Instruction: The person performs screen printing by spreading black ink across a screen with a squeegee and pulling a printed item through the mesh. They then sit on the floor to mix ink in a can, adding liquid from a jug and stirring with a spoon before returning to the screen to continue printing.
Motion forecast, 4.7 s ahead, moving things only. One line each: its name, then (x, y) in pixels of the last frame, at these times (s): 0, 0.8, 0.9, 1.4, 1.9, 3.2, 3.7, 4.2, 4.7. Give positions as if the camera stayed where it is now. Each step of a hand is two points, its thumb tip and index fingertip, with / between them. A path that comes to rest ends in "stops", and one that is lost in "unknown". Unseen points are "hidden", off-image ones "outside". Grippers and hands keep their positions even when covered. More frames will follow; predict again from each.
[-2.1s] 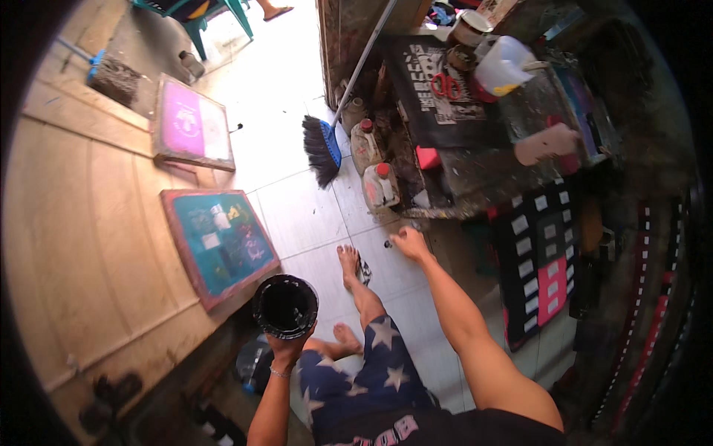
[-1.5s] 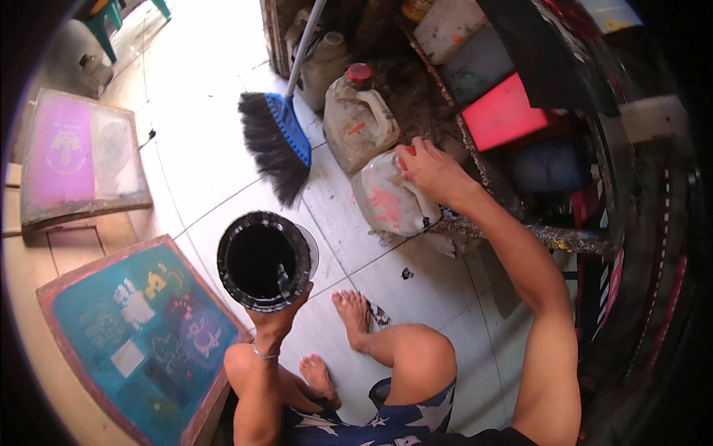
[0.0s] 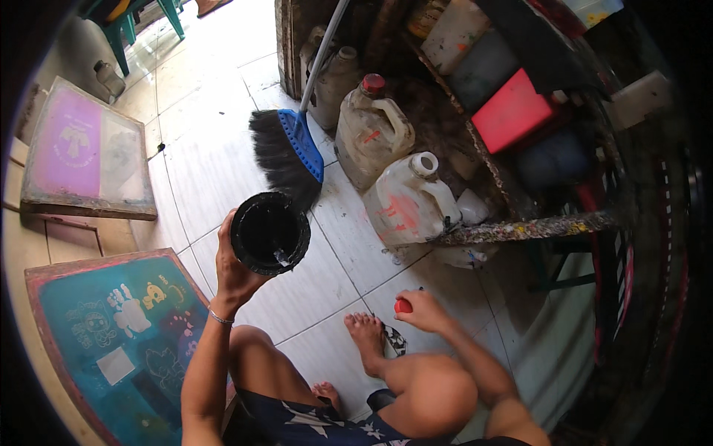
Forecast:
black ink can: (270, 233) (281, 261) (279, 259) (281, 252) (265, 258) (253, 267) (250, 268) stops
translucent jug with red paint smears: (410, 202) (404, 206) (402, 206) (380, 260) (346, 266) (320, 276) (318, 278) stops
metal stirring spoon: (278, 254) (293, 273) (290, 270) (293, 263) (281, 268) (272, 274) (268, 275) stops
left hand: (279, 258)/(236, 210) (290, 279)/(251, 247) (287, 279)/(249, 247) (290, 270)/(251, 240) (275, 270)/(233, 250) (267, 274)/(223, 266) (264, 274)/(221, 269) (261, 277)/(222, 272) (260, 278)/(224, 274)
right hand: (398, 316)/(400, 298) (444, 206)/(454, 183) (446, 209)/(453, 181) (400, 256)/(394, 233) (345, 260)/(330, 242) (296, 274)/(283, 260) (291, 276)/(278, 263) (286, 278)/(273, 266) (283, 280)/(270, 268)

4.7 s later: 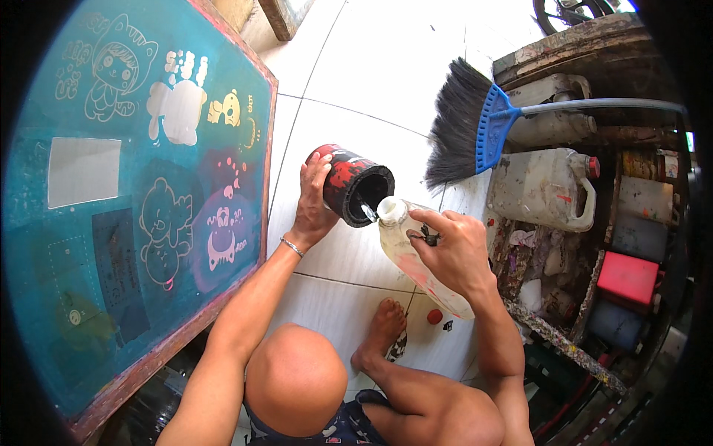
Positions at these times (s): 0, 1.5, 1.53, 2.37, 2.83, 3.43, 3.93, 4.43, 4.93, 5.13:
black ink can: (354, 186) (375, 218) (376, 219) (371, 226) (379, 244) (372, 233) (364, 237) stops
translucent jug with red paint smears: (422, 258) (490, 277) (492, 276) (499, 265) stops
red jug cap: (435, 317) (435, 317) (435, 317) (435, 317) (435, 317) (435, 322) (545, 263) (542, 262) (547, 264) (538, 260)
metal stirring spoon: (369, 212) (376, 235) (378, 237) (373, 245) (378, 264) (369, 247) stops
left hand: (352, 199)/(331, 164) (376, 239)/(360, 189) (375, 241)/(362, 190) (362, 241)/(353, 192) (367, 254)/(368, 207) (364, 253)/(362, 208) stops
right hand: (415, 237)/(414, 214) (525, 287)/(542, 269) (529, 287)/(546, 270) (537, 298)/(552, 286) (418, 299)/(426, 288) (424, 320)/(440, 311) (539, 278)/(545, 253) (544, 259)/(559, 255) (539, 265)/(554, 262) (539, 259)/(554, 262)

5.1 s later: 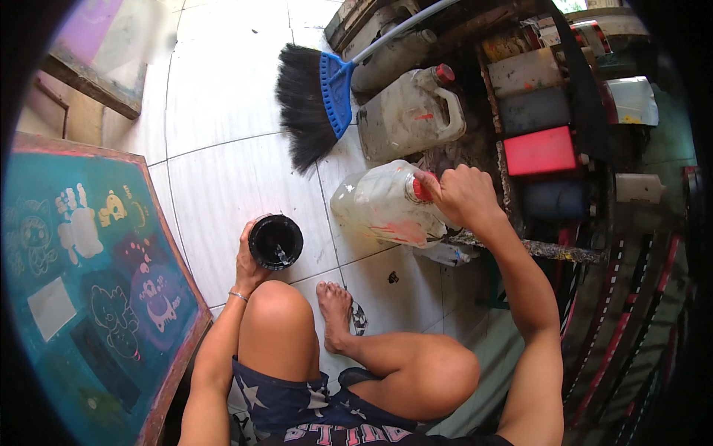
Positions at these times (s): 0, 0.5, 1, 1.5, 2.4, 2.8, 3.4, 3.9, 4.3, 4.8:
metal stirring spoon: (281, 253) hidden hidden hidden (305, 233) (291, 238) (293, 244) (291, 239) (291, 245) (290, 227)
left hand: (280, 254)/(254, 223) (287, 256)/(254, 222) (282, 242)/(256, 208) (283, 245)/(260, 214) (279, 251)/(254, 224) (284, 250)/(256, 219) stops
right hand: (420, 185)/(442, 179) (413, 189)/(429, 188) (403, 192)/(418, 184) (409, 207)/(436, 171) (308, 244)/(312, 243) (298, 244)/(298, 243) (297, 248)/(300, 249) (296, 242)/(298, 243) (297, 245)/(300, 246) (294, 234)/(298, 237)

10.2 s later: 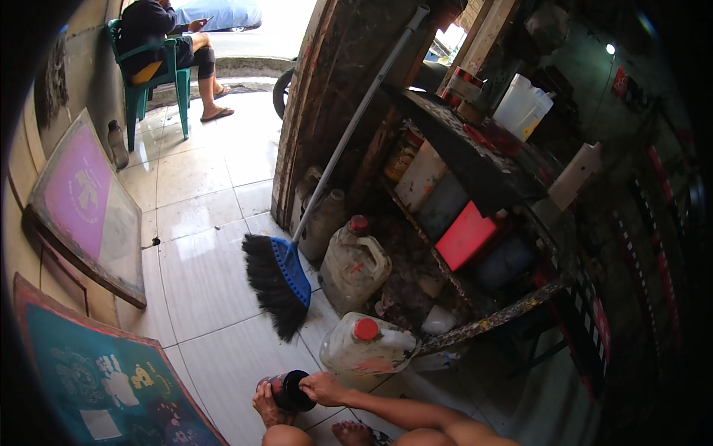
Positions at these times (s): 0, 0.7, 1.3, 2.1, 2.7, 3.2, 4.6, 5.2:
black ink can: (291, 390) (290, 392) (293, 392) (290, 395) (290, 395) (289, 395) (304, 412) (299, 411)
metal stirring spoon: hidden hidden (305, 389) (303, 391) (302, 391) (302, 400) (310, 401) (313, 416)
left hand: (299, 402)/(266, 382) (297, 398)/(268, 381) (299, 405)/(268, 383) (296, 404)/(266, 384) (295, 402)/(264, 384) (294, 404)/(262, 384) (313, 417)/(287, 397) (308, 424)/(269, 395)
right hand: (302, 390)/(305, 390) (305, 391)/(309, 391) (305, 390)/(312, 393) (305, 393)/(310, 394) (304, 397)/(310, 398) (305, 402)/(311, 403) (318, 413)/(322, 413) (321, 416)/(326, 418)

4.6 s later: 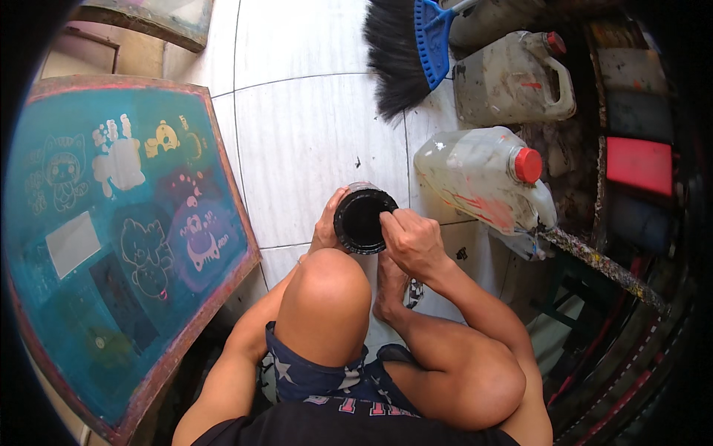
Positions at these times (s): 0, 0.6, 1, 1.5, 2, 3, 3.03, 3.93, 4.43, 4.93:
black ink can: (363, 219) (366, 222) (477, 405) hidden outside (593, 428) (597, 423) (654, 347) (669, 322) (683, 290)
metal stirring spoon: (384, 211) (391, 245) outside hidden hidden hidden hidden (659, 356) (673, 326) hidden
left hand: (369, 228)/(353, 192) (366, 241)/(339, 186) (450, 408)/(468, 364) unknown
right hand: (385, 231)/(390, 234) (401, 249)/(408, 255) outside unknown

